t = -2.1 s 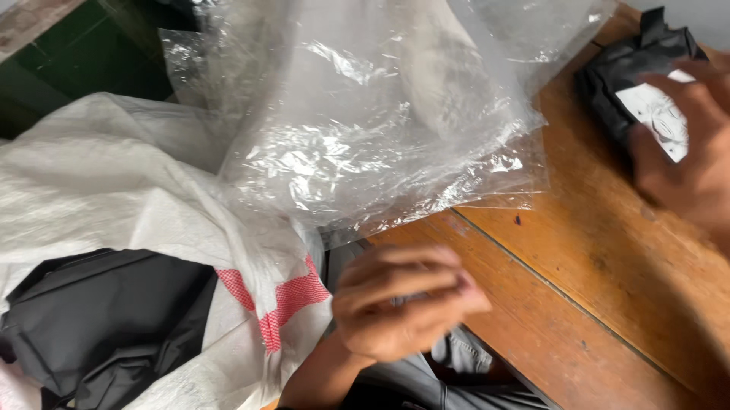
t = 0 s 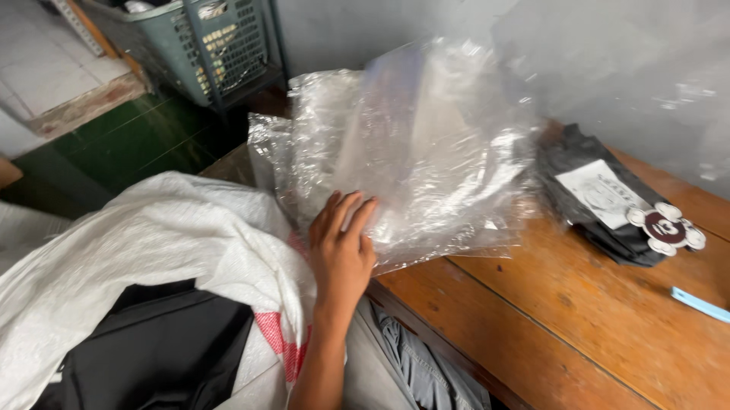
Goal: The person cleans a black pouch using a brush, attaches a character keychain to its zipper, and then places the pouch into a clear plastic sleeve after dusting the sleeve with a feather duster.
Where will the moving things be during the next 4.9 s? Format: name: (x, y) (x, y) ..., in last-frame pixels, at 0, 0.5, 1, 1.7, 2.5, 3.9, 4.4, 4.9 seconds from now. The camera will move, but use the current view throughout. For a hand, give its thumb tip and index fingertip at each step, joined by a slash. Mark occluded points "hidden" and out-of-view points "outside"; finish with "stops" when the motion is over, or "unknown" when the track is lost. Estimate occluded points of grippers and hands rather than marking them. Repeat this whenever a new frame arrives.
clear plastic sleeve: hidden hidden (686, 396) outside outside outside outside outside
left hand: (362, 241)/(376, 209) outside/(502, 285) (514, 276)/(499, 250) (567, 386)/(591, 335) outside outside/(536, 374) outside/(625, 378) (564, 390)/(565, 369)

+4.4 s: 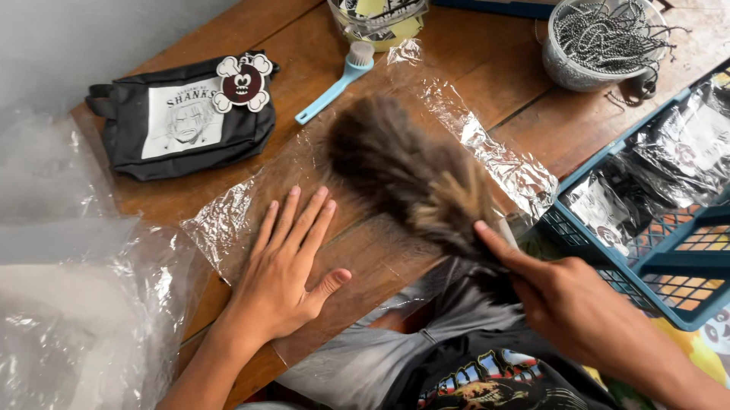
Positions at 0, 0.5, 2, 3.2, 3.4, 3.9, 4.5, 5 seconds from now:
clear plastic sleeve: (365, 205) (383, 165) (362, 183) (362, 199) (370, 204) (356, 193) (378, 193) (435, 215)
brown feather duster: (428, 188) (360, 213) (412, 211) (483, 118) (403, 163) (426, 154) (585, 102) (634, 166)
left hand: (353, 281)/(335, 208) (322, 278)/(312, 259) (311, 254)/(312, 248) (320, 263)/(324, 242) (324, 264)/(324, 245) (321, 262)/(322, 245) (355, 337)/(373, 301) (289, 308)/(270, 277)
right hand: (519, 289)/(477, 230) (527, 329)/(465, 268) (546, 290)/(511, 249) (551, 249)/(534, 187) (518, 296)/(488, 241) (529, 266)/(497, 212) (614, 216)/(613, 195) (570, 216)/(565, 143)

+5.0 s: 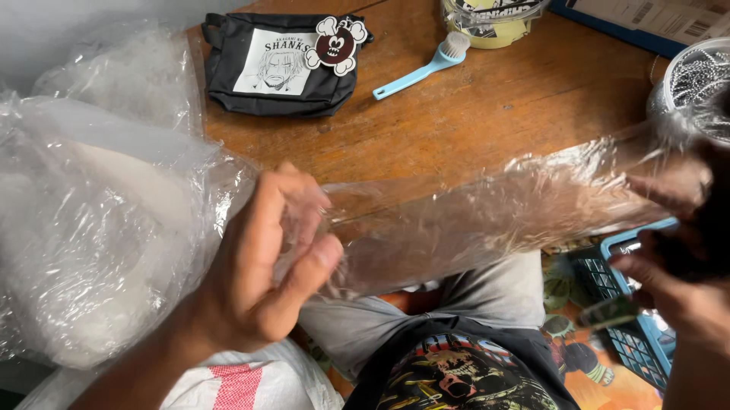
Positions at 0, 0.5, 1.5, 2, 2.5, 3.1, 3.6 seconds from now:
clear plastic sleeve: (479, 216) (446, 195) (416, 207) (439, 205) (436, 197) (424, 185) (426, 183)
brown feather duster: (696, 233) (693, 165) (517, 187) (476, 201) (583, 156) (625, 74) (618, 74)
left hand: (332, 251)/(323, 222) (275, 164)/(278, 149) (291, 154)/(292, 144) (374, 212)/(360, 156) (392, 245)/(399, 176) (387, 247)/(393, 180) (388, 248)/(394, 179)
right hand: (616, 263)/(640, 190) (639, 143)/(635, 153) (595, 309)/(573, 240) (561, 306)/(523, 239) (643, 272)/(631, 205) (645, 187)/(662, 139) (636, 183)/(658, 142)

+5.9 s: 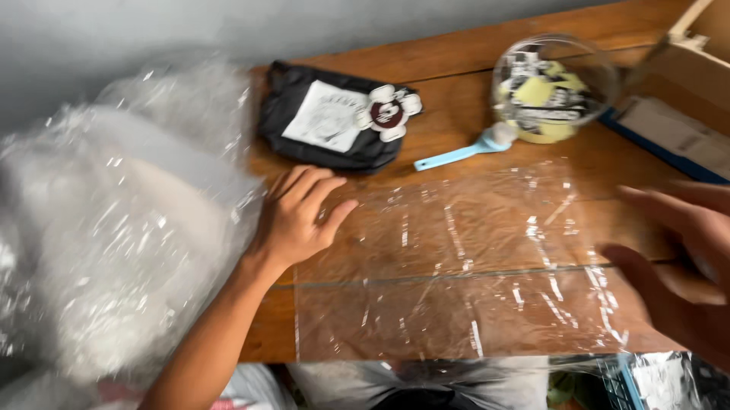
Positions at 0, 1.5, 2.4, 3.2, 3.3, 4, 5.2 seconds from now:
black pouch with skull keychain: (331, 117) (432, 107) (509, 157) (571, 144) (585, 145) (578, 286) (524, 267)
clear plastic sleeve: (451, 262) (385, 260) (443, 269) (399, 192) (400, 199) (371, 178) (373, 187)
left hand: (354, 205)/(344, 192) (351, 262)/(321, 205) (404, 263)/(400, 197) (380, 138)/(404, 133) (404, 154)/(405, 145) (418, 252)/(405, 259) (381, 297)/(386, 297)
right hand: (607, 255)/(629, 193) (436, 113)/(474, 118) (539, 164)/(563, 162) (638, 154)/(636, 161) (675, 155)/(635, 174) (683, 356)/(677, 366) (572, 334)/(597, 311)

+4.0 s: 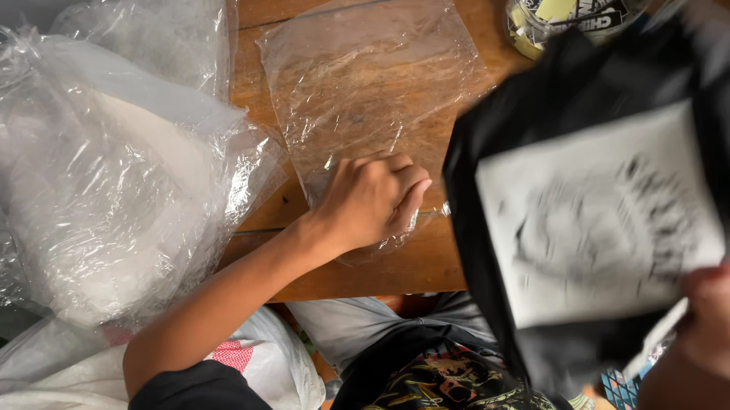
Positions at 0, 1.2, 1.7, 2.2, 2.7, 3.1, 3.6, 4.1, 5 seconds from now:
black pouch with skull keychain: (593, 216) (535, 197) (517, 185) (522, 187) (525, 181) (515, 172) (481, 167) (482, 162) (467, 160)
clear plastic sleeve: (371, 108) (373, 120) (372, 113) (368, 117) (372, 114) (380, 110) (369, 111) (374, 107) (375, 93)
left hand: (426, 187)/(411, 197) (388, 237)/(393, 237) (415, 252)/(402, 234) (389, 231)/(382, 235) (420, 264)/(397, 249) (393, 232)/(397, 243) (400, 241)/(397, 228) (422, 224)/(404, 218) (395, 223)/(393, 217)
right hand: (702, 278)/(694, 289) (587, 263)/(614, 238) (594, 232)/(560, 213) (561, 287)/(605, 209) (528, 273)/(592, 221) (491, 264)/(553, 216) (465, 261)/(490, 208) (462, 244)/(476, 210) (427, 276)/(463, 188)

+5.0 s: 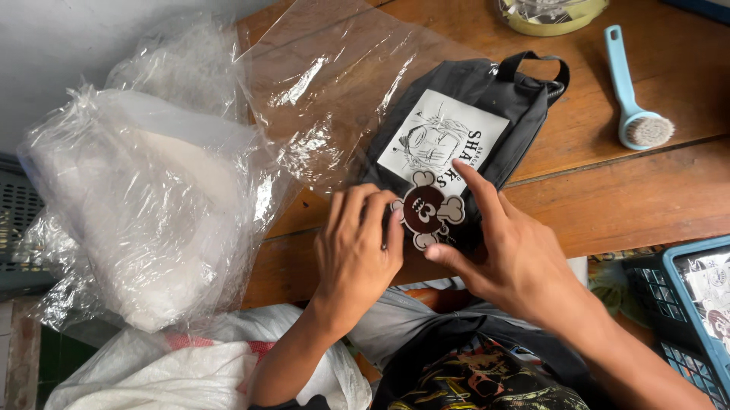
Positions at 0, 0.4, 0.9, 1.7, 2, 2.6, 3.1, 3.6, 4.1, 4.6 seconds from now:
black pouch with skull keychain: (454, 146) (449, 152) (431, 149) (413, 141) (414, 145) (401, 143) (372, 133) (367, 116) stops
clear plastic sleeve: (359, 97) (367, 117) (354, 126) (361, 129) (360, 127) (376, 109) (376, 104) (376, 126) (372, 136) (360, 123)
left hand: (395, 215)/(392, 209) (386, 235)/(351, 233) (366, 239)/(357, 243) (370, 258)/(363, 257) (443, 273)/(403, 240) (486, 155)/(509, 137) (479, 117)/(469, 144) (481, 268)/(441, 233) (482, 316)/(452, 237) (482, 309)/(452, 238)
right hand: (431, 261)/(458, 173) (502, 233)/(441, 202) (449, 211)/(387, 224) (396, 226)/(405, 227) (532, 87)/(529, 89) (516, 112)/(504, 119) (520, 165)/(518, 167) (476, 195)/(489, 186) (389, 227)/(378, 203) (380, 230)/(354, 161)

